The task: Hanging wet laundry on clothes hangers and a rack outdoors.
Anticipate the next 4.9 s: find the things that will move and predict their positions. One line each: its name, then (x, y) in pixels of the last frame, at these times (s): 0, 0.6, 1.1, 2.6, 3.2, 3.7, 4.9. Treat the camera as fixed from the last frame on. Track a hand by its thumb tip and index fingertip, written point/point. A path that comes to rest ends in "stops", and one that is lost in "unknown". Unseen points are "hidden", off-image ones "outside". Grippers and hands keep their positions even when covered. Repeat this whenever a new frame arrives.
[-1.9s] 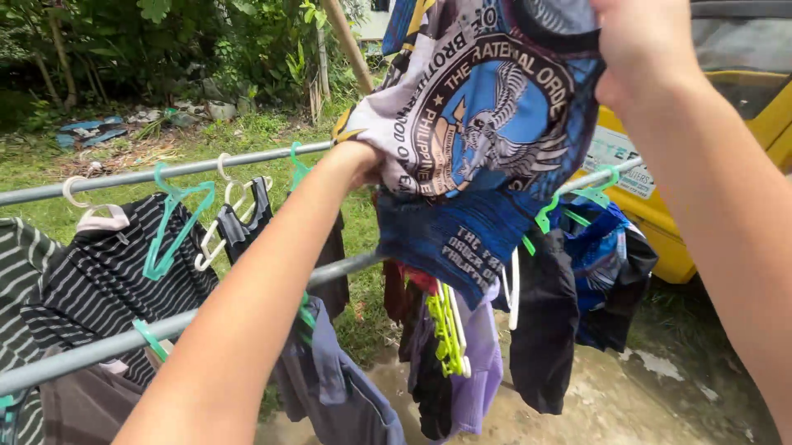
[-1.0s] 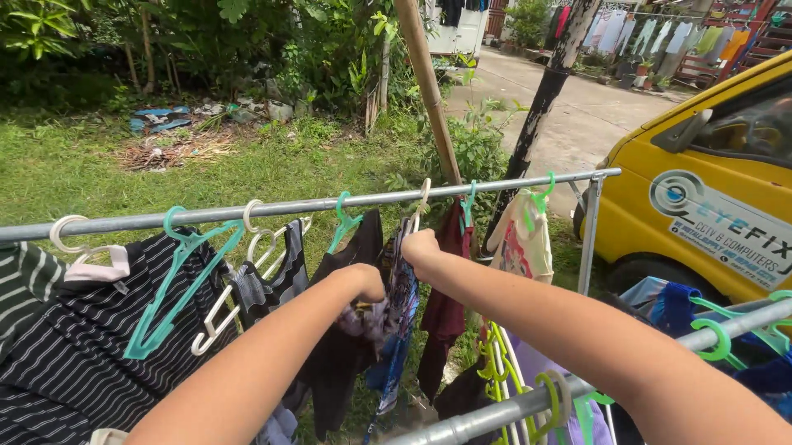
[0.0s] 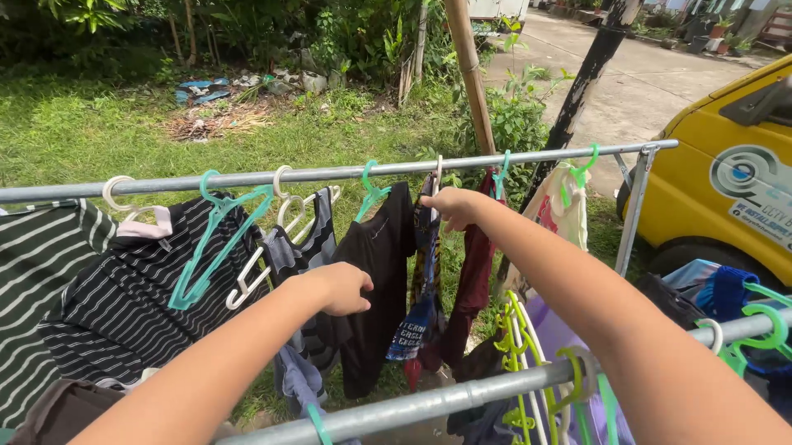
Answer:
blue patterned jersey on white hanger: (423, 278) (555, 377) stops
left hand: (364, 308)/(368, 288) outside outside outside outside outside outside
right hand: (422, 199)/(440, 207) outside outside outside outside outside outside

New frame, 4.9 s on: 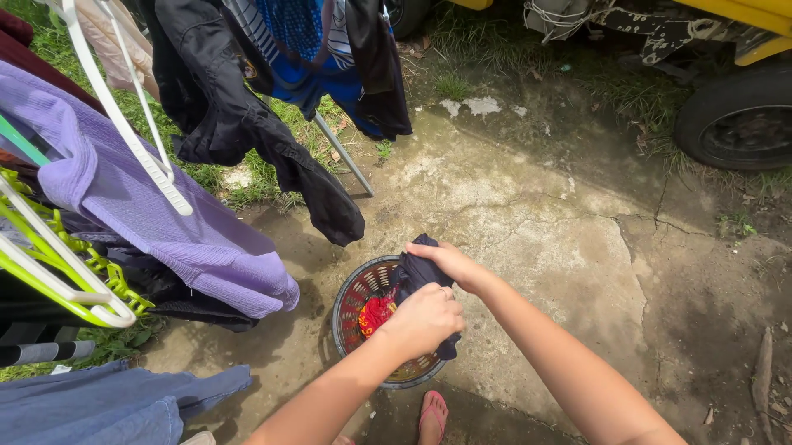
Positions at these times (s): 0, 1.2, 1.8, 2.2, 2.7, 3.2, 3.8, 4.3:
navy polo shirt: (427, 282) outside outside outside outside outside outside outside
left hand: (445, 329)/(457, 329) outside outside outside outside outside unknown
right hand: (411, 252)/(417, 265) outside outside outside outside unknown

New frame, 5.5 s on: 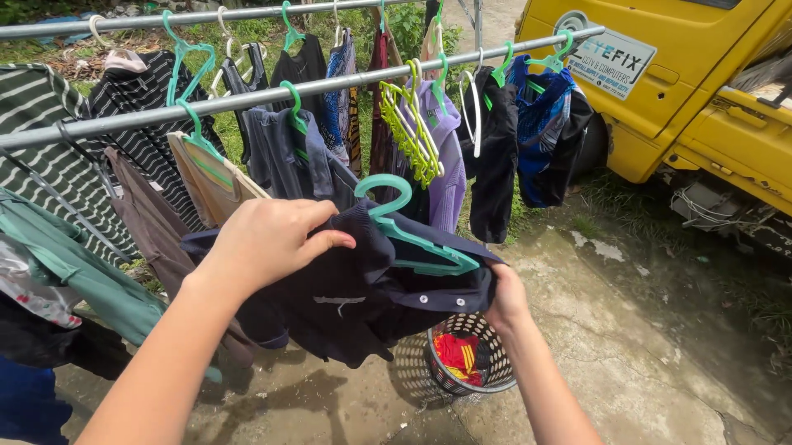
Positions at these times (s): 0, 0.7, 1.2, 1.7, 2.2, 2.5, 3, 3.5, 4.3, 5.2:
navy polo shirt: (353, 290) (407, 315) (446, 313) (351, 318) (246, 271) (203, 241) (194, 233) (159, 218) (194, 233) hidden
teal plastic hanger: (394, 235) (416, 219) (456, 231) (356, 237) (231, 176) (174, 134) (131, 137) (131, 137) (131, 137) hidden
beige shirt on green hanger: (217, 185) (217, 185) (217, 185) (217, 185) (217, 185) (217, 185) (159, 204) (240, 216) (277, 243) (277, 243)
gray-blue shirt on green hanger: (297, 161) (297, 161) (297, 161) (297, 161) (297, 161) (297, 161) (297, 161) (297, 161) (320, 195) (334, 246)
left hand: (351, 244)/(310, 229) (388, 232)/(368, 211) (362, 231)/(355, 229) (250, 224)/(260, 231) (222, 233)/(217, 217) (185, 232)/(198, 224) (190, 275)/(202, 271) (190, 251)/(173, 245) (206, 195)/(171, 179) (381, 323)/(386, 307)
right hand: (489, 258)/(467, 252) (499, 239)/(489, 224) (495, 270)/(476, 222) (395, 281)/(381, 259) (248, 223)/(246, 212) (181, 182)/(185, 171) (185, 164)/(177, 135) (250, 155)/(250, 132) (320, 140)/(327, 128) (503, 344)/(504, 335)

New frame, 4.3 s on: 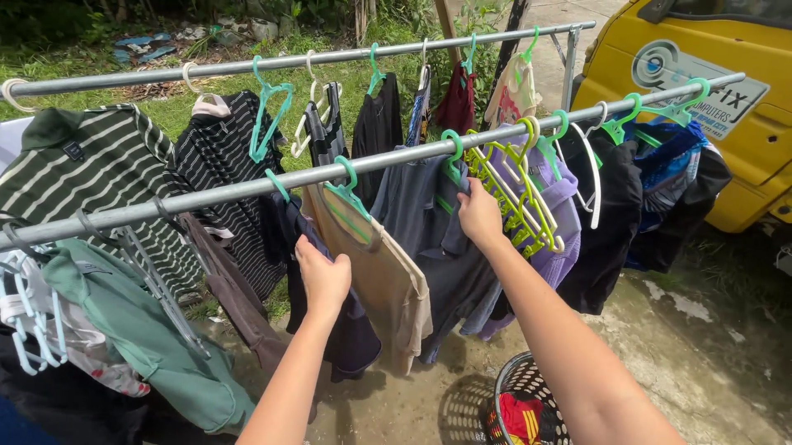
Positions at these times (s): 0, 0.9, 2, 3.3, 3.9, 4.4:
red jersey with yellow stripes: (520, 418) (520, 418) (531, 410) (691, 380) (741, 346) (728, 341)
gray-blue shirt on green hanger: (439, 247) (583, 299) stops
left hand: (339, 254)/(302, 234) (511, 406)/(514, 386) (521, 433)/(522, 415) (676, 391)/(647, 353) (702, 326)/(694, 321) (776, 395)/(788, 392)
right hand: (460, 194)/(468, 180) (634, 432)/(632, 419) (527, 425)/(531, 428) (737, 393)/(701, 381) outside/(749, 328) (695, 324)/(680, 331)

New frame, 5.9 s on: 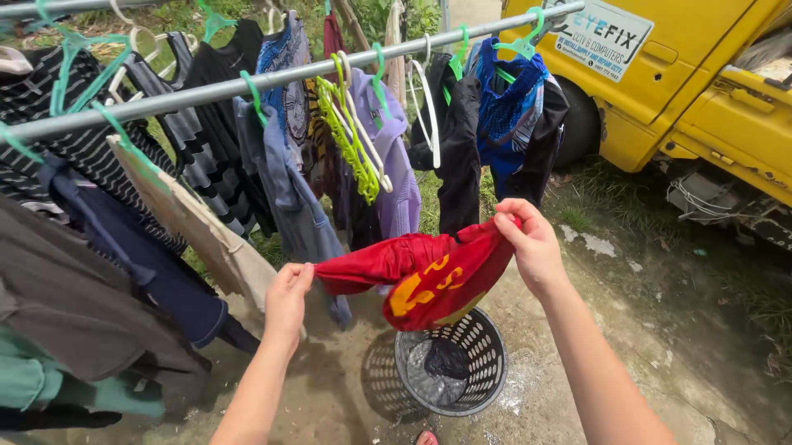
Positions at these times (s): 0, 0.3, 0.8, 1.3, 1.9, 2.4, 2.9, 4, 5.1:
red jersey with yellow stripes: (433, 274) (363, 357) outside outside outside (249, 381) outside outside outside
black plastic hanger: hidden hidden hidden hidden hidden hidden hidden outside (238, 388)
left hand: (311, 267)/(316, 278) (179, 304)/(190, 312) (300, 408)/(314, 356) (243, 400)/(226, 320) (213, 335)/(220, 339) (100, 378)/(121, 358) outside/(96, 428) outside (88, 412)/(103, 394)
right hand: (500, 217)/(500, 208) (490, 218)/(491, 209) (283, 288)/(293, 269) (402, 255)/(395, 242) (346, 334)/(333, 288) (327, 236)/(311, 233) outside/(83, 414) outside (281, 433)/(300, 424)

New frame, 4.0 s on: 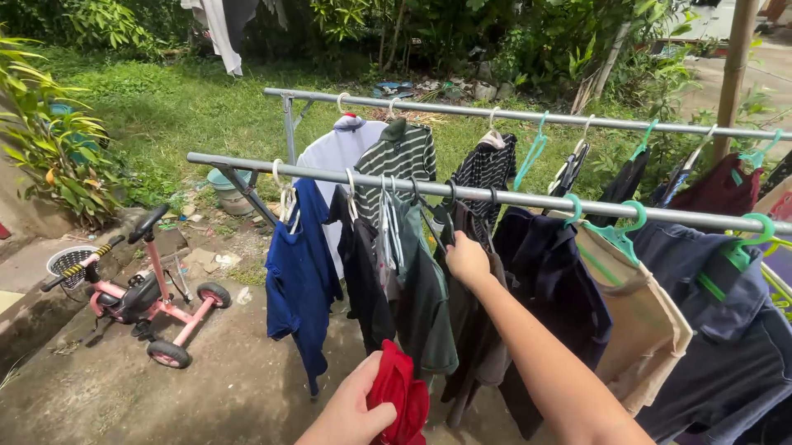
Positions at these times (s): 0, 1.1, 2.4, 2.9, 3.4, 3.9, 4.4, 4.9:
red jersey with yellow stripes: (398, 396) outside outside outside outside outside outside outside
black plastic hanger: (436, 229) outside outside outside outside outside outside outside
left hand: (389, 402)/(405, 358) (748, 443)/(756, 433) (769, 344)/(781, 328) (756, 321)/(753, 305) (777, 354)/(787, 343) outside (739, 331)/(723, 271) (715, 307)/(717, 279)
right hand: (444, 250)/(452, 238) outside outside outside outside outside outside outside

